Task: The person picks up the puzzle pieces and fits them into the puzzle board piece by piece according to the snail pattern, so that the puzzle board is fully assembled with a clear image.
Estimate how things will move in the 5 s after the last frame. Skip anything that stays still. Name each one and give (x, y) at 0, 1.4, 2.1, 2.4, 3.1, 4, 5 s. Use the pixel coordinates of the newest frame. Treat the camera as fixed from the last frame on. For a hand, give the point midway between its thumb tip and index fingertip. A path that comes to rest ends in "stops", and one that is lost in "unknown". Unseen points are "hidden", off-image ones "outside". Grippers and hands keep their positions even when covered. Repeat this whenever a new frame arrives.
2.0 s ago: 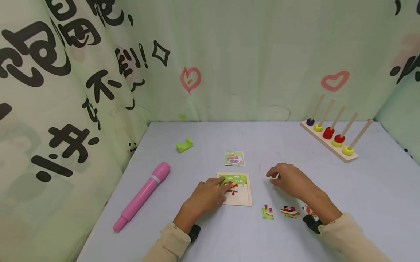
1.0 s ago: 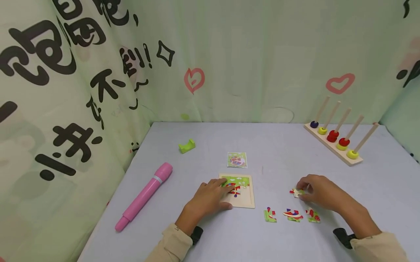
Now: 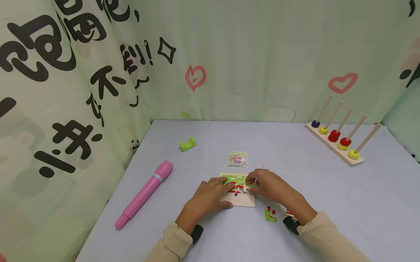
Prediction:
green corner puzzle piece with red tabs: (271, 214) (271, 214) (271, 214) (271, 214) (270, 214) (230, 192) (226, 195)
right hand: (252, 187) (251, 190) (254, 190) (255, 189) (276, 214) (241, 195) (235, 195)

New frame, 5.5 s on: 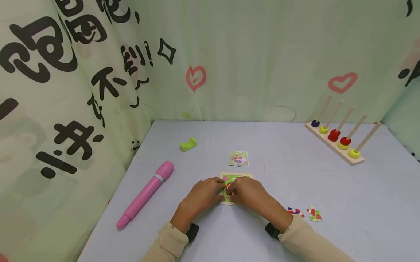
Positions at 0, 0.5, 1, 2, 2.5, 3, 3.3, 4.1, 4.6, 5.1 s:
red, blue and white striped puzzle piece: (295, 212) (295, 212) (294, 212) (252, 193) (238, 195) (236, 195) (238, 196) stops
red, white and green corner puzzle piece: (315, 215) (315, 215) (315, 215) (315, 215) (315, 215) (315, 215) (315, 215) (315, 215) (315, 214) (302, 205)
left hand: (230, 192) (230, 191) (233, 193) (232, 192) (232, 191) (234, 196) (238, 207) stops
right hand: (237, 196) (280, 193) (296, 212) (257, 195) (245, 196) (243, 196) (244, 196) (298, 198) (315, 212) (304, 204)

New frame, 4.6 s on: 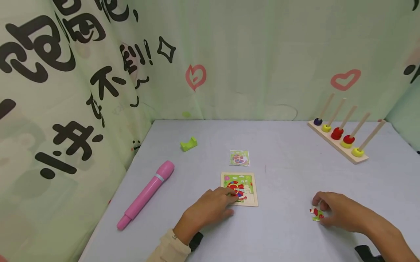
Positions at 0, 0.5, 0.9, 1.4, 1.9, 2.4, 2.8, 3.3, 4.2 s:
red, white and green corner puzzle piece: (317, 215) (304, 206) (272, 193) (251, 194) (250, 195) stops
right hand: (317, 213) (306, 205) (276, 194) (255, 195) stops

